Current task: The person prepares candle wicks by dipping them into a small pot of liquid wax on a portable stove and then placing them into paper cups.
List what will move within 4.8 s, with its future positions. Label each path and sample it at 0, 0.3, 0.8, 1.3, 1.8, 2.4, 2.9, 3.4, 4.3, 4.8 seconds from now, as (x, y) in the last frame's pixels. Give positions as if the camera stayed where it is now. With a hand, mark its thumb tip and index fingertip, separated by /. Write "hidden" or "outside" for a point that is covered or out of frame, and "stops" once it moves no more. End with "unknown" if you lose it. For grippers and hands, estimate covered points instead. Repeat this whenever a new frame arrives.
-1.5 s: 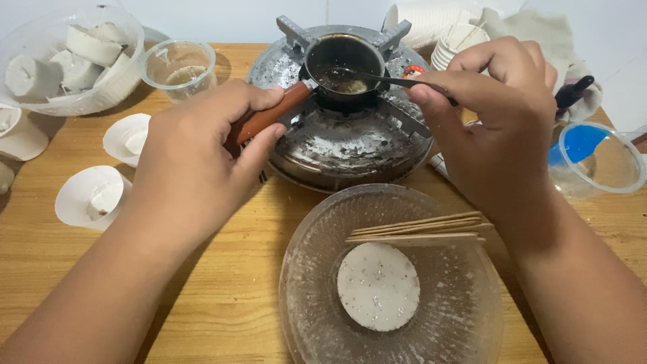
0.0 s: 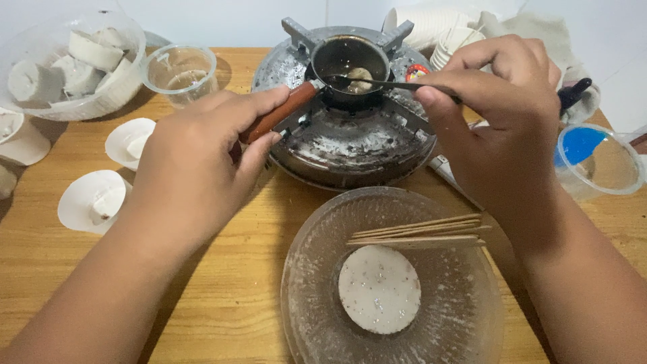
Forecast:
thin dark metal spoon: (394, 85) (396, 90) (405, 69) (390, 84) (394, 79) (400, 75) (404, 60) (395, 79) (400, 67) (394, 81)
left hand: (271, 138)/(283, 92) (275, 140)/(286, 93) (280, 142)/(285, 93) (270, 133)/(278, 90) (280, 129)/(284, 86) (276, 128)/(285, 87) (272, 129)/(282, 89) stops
right hand: (422, 83)/(416, 89) (427, 86)/(421, 99) (437, 72)/(427, 82) (412, 83)/(410, 95) (420, 73)/(423, 88) (439, 66)/(438, 82) (443, 63)/(436, 76) (427, 75)/(423, 85) (440, 70)/(430, 84) (416, 84)/(418, 90)

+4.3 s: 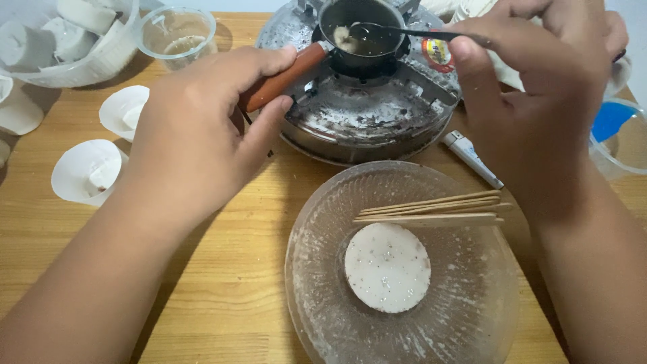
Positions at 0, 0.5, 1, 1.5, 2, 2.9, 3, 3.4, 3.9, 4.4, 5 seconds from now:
thin dark metal spoon: (420, 33) (412, 49) (418, 42) (427, 19) (421, 49) (434, 44) (438, 37) (442, 32) (422, 59) (427, 43) (427, 35)
left hand: (277, 103)/(290, 62) (276, 103)/(289, 63) (279, 102)/(289, 64) (279, 102)/(288, 61) (289, 106)/(296, 68) (293, 106)/(289, 74) (288, 101)/(289, 69) (285, 96)/(280, 57) (293, 109)/(291, 72) (291, 108)/(309, 65) (285, 108)/(290, 68)
right hand: (464, 36)/(451, 53) (436, 51)/(437, 60) (458, 37)/(450, 65) (486, 22)/(477, 53) (455, 49)/(446, 67) (483, 53)/(476, 59) (490, 50)/(487, 56) (495, 51)/(492, 50) (463, 68)/(460, 78) (475, 54)/(467, 63) (458, 43)/(460, 65)

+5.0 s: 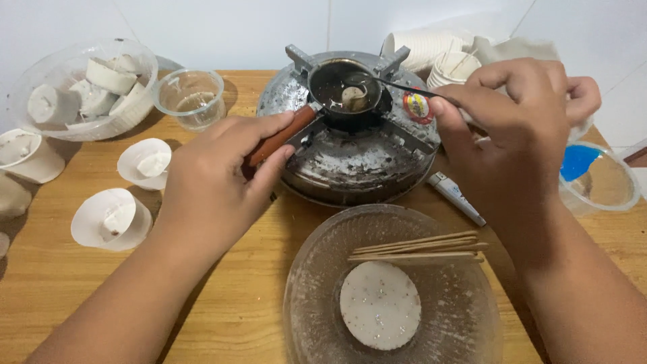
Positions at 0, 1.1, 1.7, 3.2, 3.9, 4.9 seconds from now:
thin dark metal spoon: (404, 87) (384, 102) (388, 111) (387, 110) (397, 105) (383, 107)
left hand: (283, 150)/(288, 117) (284, 145)/(288, 116) (285, 149)/(286, 119) (222, 163)/(294, 117) (281, 135)/(289, 116) (280, 148)/(285, 118)
right hand: (430, 94)/(435, 111) (412, 112)/(408, 113) (416, 114)/(417, 126) (417, 117)/(415, 123) (433, 110)/(425, 118) (411, 117)/(409, 129)

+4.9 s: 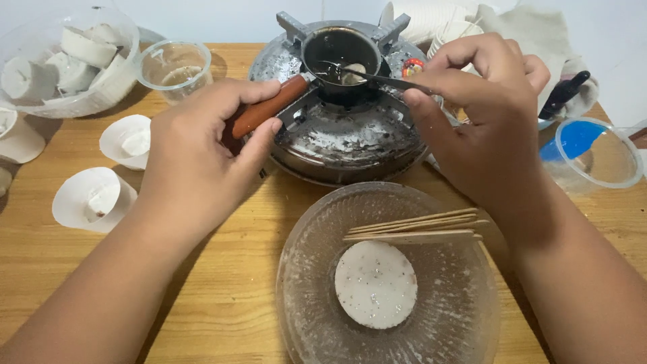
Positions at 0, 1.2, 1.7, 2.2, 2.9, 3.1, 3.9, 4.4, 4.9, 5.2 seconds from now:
thin dark metal spoon: (379, 79) (383, 76) (376, 96) (390, 74) (385, 87) (380, 91) (396, 77) (387, 93) (395, 80) (375, 89)
left hand: (270, 123)/(275, 90) (271, 127)/(274, 100) stops
right hand: (408, 89)/(407, 103) (421, 76)/(413, 88) (405, 101)/(400, 103) (430, 81)/(420, 90) (415, 87)/(401, 93) (420, 93)/(403, 96) (423, 78)/(413, 89) (417, 89)/(410, 102) (431, 78)/(422, 90) (408, 97)/(397, 96)

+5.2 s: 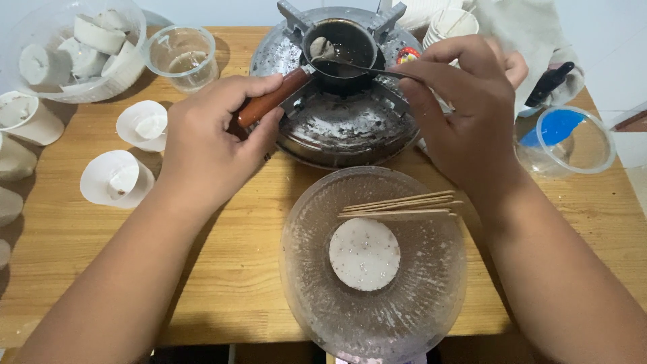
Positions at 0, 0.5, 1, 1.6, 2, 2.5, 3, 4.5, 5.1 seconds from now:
thin dark metal spoon: (372, 70) (393, 62) (374, 74) (396, 56) (377, 74) (394, 60) (379, 71) (393, 70) (381, 68)
right hand: (404, 79)/(394, 77) (434, 57)/(425, 77) (407, 81)/(397, 81) (429, 57)/(425, 72) (407, 79)/(402, 79) (432, 54)/(429, 75) (404, 81)/(402, 77) (434, 66)/(418, 75) (407, 77)/(399, 75)

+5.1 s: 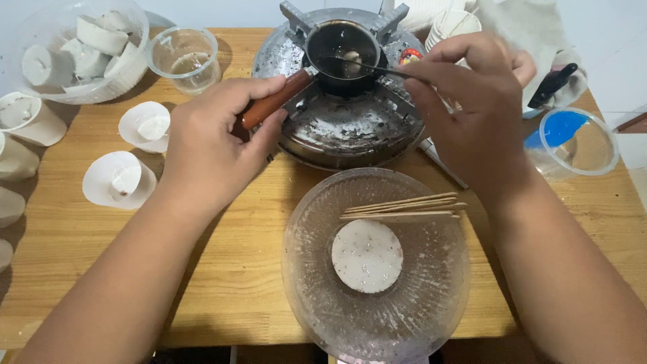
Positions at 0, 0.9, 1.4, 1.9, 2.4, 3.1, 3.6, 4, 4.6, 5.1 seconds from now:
thin dark metal spoon: (382, 69) (385, 66) (398, 68) (378, 73) (403, 62) (393, 77) (390, 73) (394, 81) (410, 66) (397, 72)
small black pot with wooden handle: (342, 54) (344, 54) (344, 55) (344, 53) (344, 54) (341, 63) (342, 69) (346, 72) stops
left hand: (276, 113)/(278, 84) (276, 113)/(279, 84) (276, 112)/(278, 84) (277, 113)/(279, 83) (277, 113)/(279, 83) (279, 124)/(280, 92) (280, 129)/(283, 97) (285, 136)/(281, 93) (280, 129)/(275, 98) (275, 126)/(279, 94)
right hand: (408, 78)/(400, 76) (418, 70)/(405, 76) (437, 64)/(429, 73) (405, 81)/(394, 78) (443, 55)/(434, 67) (420, 77)/(415, 87) (425, 80)/(422, 94) (437, 81)/(430, 89) (462, 71)/(452, 76) (439, 86)/(433, 85)

